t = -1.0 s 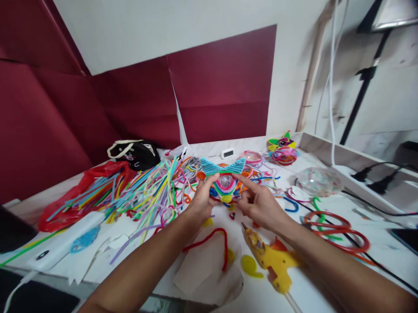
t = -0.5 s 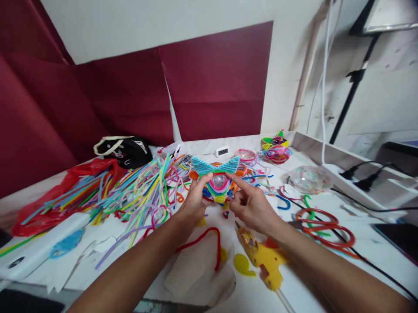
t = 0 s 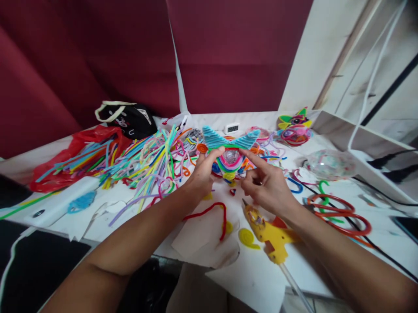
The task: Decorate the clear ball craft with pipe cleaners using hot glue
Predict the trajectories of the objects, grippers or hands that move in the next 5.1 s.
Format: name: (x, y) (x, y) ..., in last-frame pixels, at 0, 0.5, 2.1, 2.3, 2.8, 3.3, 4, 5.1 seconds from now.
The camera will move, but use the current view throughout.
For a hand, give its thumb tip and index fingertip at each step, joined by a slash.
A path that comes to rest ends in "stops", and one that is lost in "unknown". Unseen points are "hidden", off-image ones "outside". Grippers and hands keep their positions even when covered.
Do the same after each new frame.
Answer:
ball craft decorated with pipe cleaners and blue ears: (230, 157) (229, 158) (232, 155) (231, 156) (231, 155) (229, 156) (227, 158) (214, 152)
right hand: (242, 183)/(237, 152) (240, 183)/(235, 155) (241, 184)/(240, 151) (240, 184)/(238, 151) (241, 182)/(236, 148) (240, 184)/(236, 148) (237, 183)/(232, 150) (239, 180)/(229, 165)

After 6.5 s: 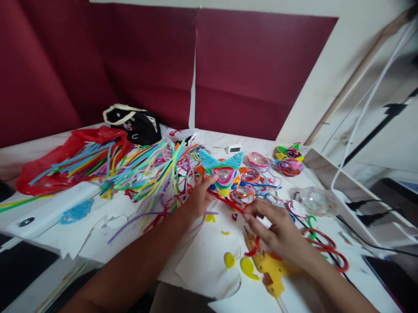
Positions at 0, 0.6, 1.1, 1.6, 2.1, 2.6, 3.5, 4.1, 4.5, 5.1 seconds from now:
ball craft decorated with pipe cleaners and blue ears: hidden (230, 182) (230, 184) (231, 184) (230, 183) (225, 178) (219, 175) (218, 172) (216, 170) (213, 168)
long bent red pipe cleaner: (244, 213) (252, 196) (245, 195) (242, 194) (244, 195) (266, 201) (241, 218) (238, 222) (236, 225) (250, 216)
right hand: (247, 215)/(245, 221) (257, 202)/(255, 203) (252, 204)/(246, 200) (249, 203)/(243, 199) (252, 204)/(246, 201) (274, 206)/(271, 208) (261, 225)/(252, 215) (260, 225)/(250, 221) (259, 229)/(249, 227) (265, 222)/(259, 220)

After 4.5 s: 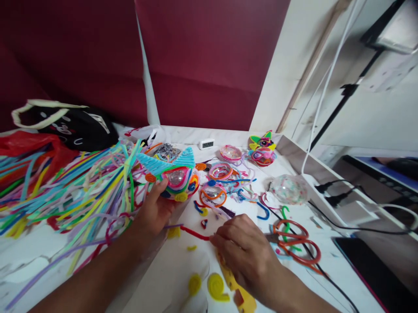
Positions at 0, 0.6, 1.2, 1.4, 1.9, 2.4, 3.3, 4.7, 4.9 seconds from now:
ball craft decorated with pipe cleaners and blue ears: (174, 176) (170, 173) (159, 168) (156, 168) (148, 166) (146, 166) hidden (173, 179) (173, 181)
long bent red pipe cleaner: (204, 237) (221, 222) (224, 221) (227, 246) (227, 252) stops
pink pipe cleaner flower: hidden hidden (180, 190) (180, 190) (176, 191) (176, 187) (148, 196) (141, 192) (134, 192)
right hand: (220, 249)/(210, 246) (232, 233)/(224, 232) (236, 225)/(228, 226) (228, 224)/(220, 222) (182, 194)/(188, 188) (186, 194)/(189, 187) (175, 194)/(185, 180) (185, 183)/(178, 184) (181, 182)/(174, 182)

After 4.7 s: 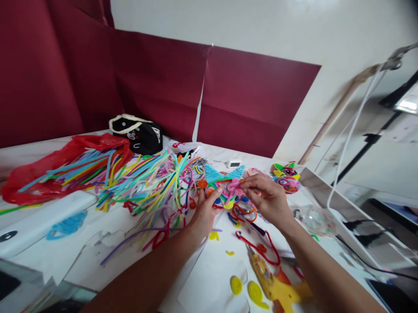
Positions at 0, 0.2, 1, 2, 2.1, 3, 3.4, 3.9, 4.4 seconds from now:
left hand: (223, 189)/(214, 179) (224, 190)/(215, 179) (225, 191)/(218, 181) (225, 191)/(219, 182) (225, 191)/(219, 183) (225, 191)/(219, 185) (225, 190)/(219, 185) (226, 189)/(222, 183) (227, 192)/(222, 186)
right hand: (243, 190)/(240, 190) (241, 189)/(239, 188) (236, 189)/(238, 187) (235, 188)/(235, 188) (235, 189)/(234, 187) (237, 187)/(228, 188) (233, 188)/(228, 190) (240, 188)/(233, 189) (233, 197)/(229, 193)

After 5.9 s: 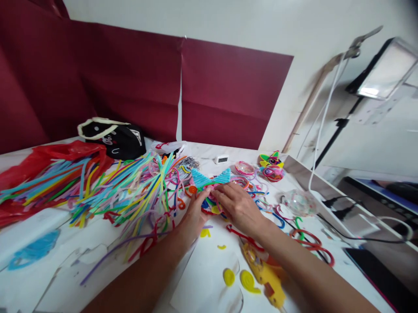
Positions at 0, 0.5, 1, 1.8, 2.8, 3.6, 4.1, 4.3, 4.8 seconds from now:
pink pipe cleaner flower: (211, 191) (212, 192) (216, 192) (211, 189) (217, 193) (231, 194) (239, 196) (242, 198) (243, 199)
right hand: (215, 201)/(208, 193) (222, 201)/(213, 196) (230, 198)/(219, 195) (259, 207)/(250, 204) (217, 208)/(221, 218) (235, 209)/(237, 217) (245, 210)/(245, 220) stops

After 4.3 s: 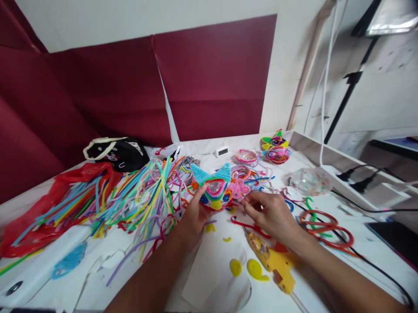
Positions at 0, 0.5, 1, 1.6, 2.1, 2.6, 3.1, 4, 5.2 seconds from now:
ball craft decorated with pipe cleaners and blue ears: (215, 187) (215, 187) (217, 188) (213, 186) (205, 180) (203, 181) (205, 183) (214, 191) (215, 190)
pink pipe cleaner flower: (238, 190) (240, 190) (245, 185) (246, 185) (251, 182) (245, 194) (256, 183) (257, 182) (263, 183)
left hand: (207, 186)/(213, 183) (207, 186)/(213, 185) (208, 185)/(214, 184) (204, 183)/(212, 182) (196, 179)/(206, 178) (195, 179)/(204, 178) (197, 184)/(206, 181) (205, 189)/(211, 187) (204, 189)/(210, 188)
right hand: (244, 202)/(246, 210) (245, 202)/(247, 211) (250, 199)/(251, 205) (250, 199)/(251, 206) (254, 196)/(256, 202) (257, 205)/(258, 211) (265, 196)/(267, 201) (265, 197)/(269, 200) (275, 197)/(274, 196)

